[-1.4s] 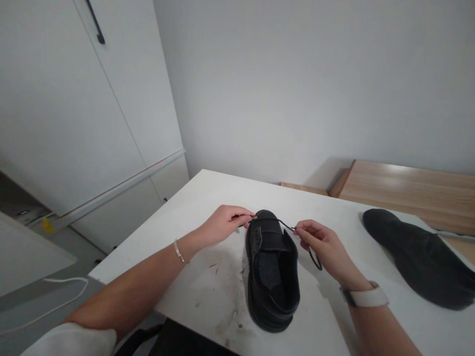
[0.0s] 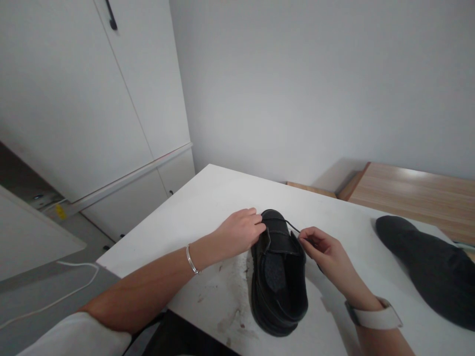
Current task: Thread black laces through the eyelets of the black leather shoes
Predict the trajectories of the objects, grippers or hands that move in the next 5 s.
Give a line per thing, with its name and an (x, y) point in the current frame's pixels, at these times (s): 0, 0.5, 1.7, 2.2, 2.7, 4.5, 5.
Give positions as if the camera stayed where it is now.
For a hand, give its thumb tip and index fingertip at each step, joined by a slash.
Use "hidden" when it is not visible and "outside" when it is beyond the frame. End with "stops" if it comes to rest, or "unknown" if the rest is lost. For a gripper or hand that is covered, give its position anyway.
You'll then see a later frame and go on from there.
black shoelace: (284, 221) (288, 221) (237, 247) (312, 223) (305, 228) (370, 237) (376, 263)
left hand: (262, 233)/(257, 236) (262, 229)/(269, 227) (270, 226)/(267, 232) (314, 184)/(310, 186) (276, 218)/(269, 218) (304, 251)/(301, 230) unknown
right hand: (297, 238)/(299, 241) (296, 237)/(296, 239) (295, 230)/(286, 235) (328, 193)/(326, 193) (309, 196)/(307, 186) unknown

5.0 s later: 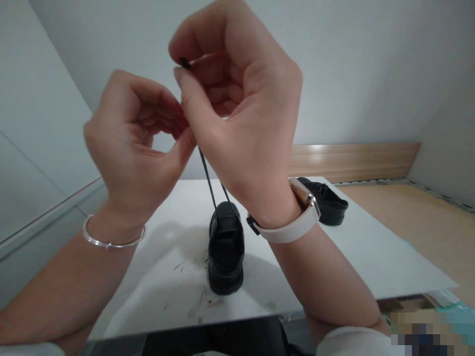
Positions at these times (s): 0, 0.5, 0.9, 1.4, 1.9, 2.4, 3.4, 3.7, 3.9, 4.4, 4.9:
black shoelace: (212, 194) (211, 197) (210, 201) (224, 206) (225, 212) (227, 215) stops
left hand: (212, 132)/(190, 105) (230, 139)/(206, 131) (218, 145)/(218, 124) (141, 127)/(156, 125) (146, 175)/(148, 176) (209, 220)/(212, 222) (210, 222)/(214, 224) (212, 220)/(215, 222) (212, 222)/(215, 224) (215, 219)/(220, 219) (217, 221)/(215, 228)
right hand: (201, 80)/(171, 62) (202, 83)/(182, 68) (219, 105)/(226, 105) (300, 147)/(302, 142) (296, 200)/(294, 196) (246, 217)/(242, 219) (244, 218)/(242, 220) (244, 218)/(242, 222) (244, 218)/(242, 222) (241, 217)/(237, 219) (240, 219)/(234, 222)

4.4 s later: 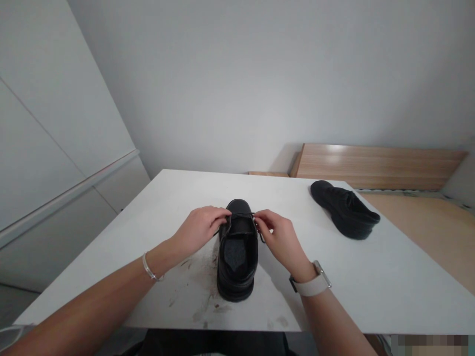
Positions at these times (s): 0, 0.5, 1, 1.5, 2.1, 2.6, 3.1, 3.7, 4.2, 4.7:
black shoelace: (240, 215) (241, 217) (218, 226) (241, 191) (248, 188) (242, 215) stops
left hand: (227, 219)/(233, 219) (229, 221)/(227, 228) (239, 197)/(239, 200) (253, 134)/(236, 140) (256, 166)/(249, 152) (199, 158)/(200, 164) (202, 198)/(202, 197) (225, 223)/(228, 226) (227, 223)/(229, 224) (229, 221)/(232, 224)
right hand: (256, 220)/(251, 221) (254, 222)/(247, 224) (247, 199)/(243, 201) (245, 138)/(244, 145) (251, 148)/(248, 141) (314, 181)/(312, 177) (297, 211)/(296, 206) (262, 223)/(256, 219) (263, 225)/(255, 223) (261, 226)/(253, 224)

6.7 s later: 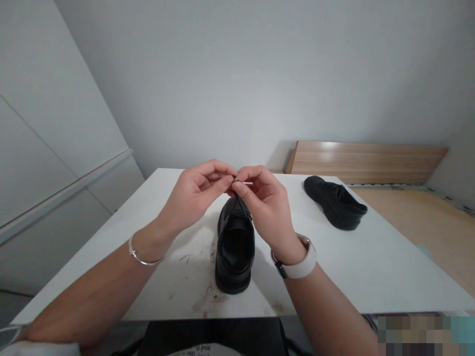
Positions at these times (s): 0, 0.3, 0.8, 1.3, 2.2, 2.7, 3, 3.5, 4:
black shoelace: (236, 202) (235, 205) (239, 215) stops
left hand: (240, 178)/(237, 178) (236, 185)/(236, 180) (215, 183)/(213, 187) (219, 220)/(220, 224) (228, 229)/(229, 231) (225, 231)/(226, 231) (225, 227)/(226, 229) (227, 223)/(228, 228) (228, 222)/(229, 223)
right hand: (234, 183)/(238, 182) (235, 190)/(240, 184) (268, 195)/(267, 196) (262, 222)/(258, 224) (255, 226)/(249, 228) (259, 230)/(253, 232) (258, 229)/(252, 230) (256, 227)/(250, 228) (256, 223)/(248, 225)

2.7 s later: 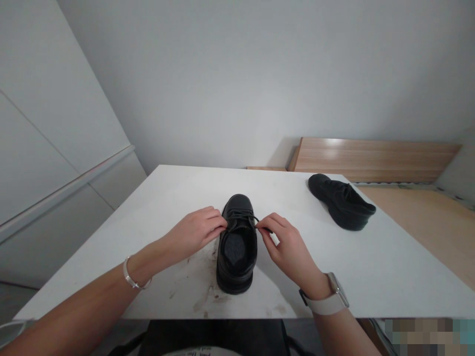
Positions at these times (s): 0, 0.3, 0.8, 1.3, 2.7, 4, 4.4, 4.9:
black shoelace: (240, 215) (241, 213) (241, 214) (242, 214) (241, 215) (241, 216) (250, 215) (246, 220)
left hand: (226, 229)/(227, 230) (227, 226)/(228, 228) (229, 221)/(230, 226) (230, 221)/(231, 221) (230, 226)/(238, 221) (249, 211)/(248, 217) (249, 223)/(256, 230) (243, 223)/(253, 223)
right hand: (262, 229)/(256, 231) (261, 228)/(254, 229) (258, 226)/(252, 227) (259, 222)/(251, 224) (254, 230)/(243, 219) (242, 203)/(238, 206) (252, 200)/(242, 196) (241, 220)/(237, 216)

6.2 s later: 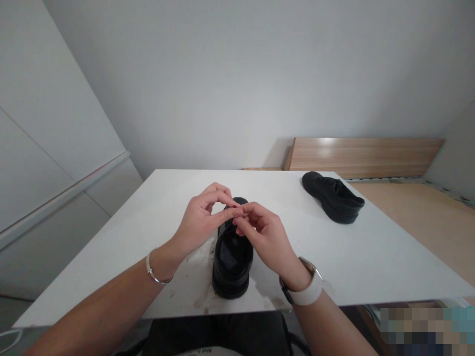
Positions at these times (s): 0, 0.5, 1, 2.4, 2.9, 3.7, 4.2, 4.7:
black shoelace: (237, 218) (241, 216) (240, 219) (242, 218) (235, 222) (284, 181) stops
black leather shoe: (233, 249) (233, 249) (228, 248) (228, 248) (228, 248) (257, 212) (284, 194) (276, 193)
black leather shoe: (332, 197) (332, 197) (332, 197) (332, 197) (332, 197) (332, 197) (331, 190) (305, 188)
left hand: (243, 211)/(239, 211) (239, 216)/(235, 217) (246, 227)/(244, 229) (240, 225)/(242, 229) (228, 234)/(233, 242) (267, 239)/(257, 237) (299, 213)/(293, 209) (292, 213)/(289, 209)
right hand: (233, 218)/(234, 215) (250, 209)/(251, 209) (247, 220)/(242, 220) (240, 218)/(234, 220) (246, 222)/(243, 222) (289, 198)/(291, 200) (329, 191)/(337, 181) (306, 190)/(304, 185)

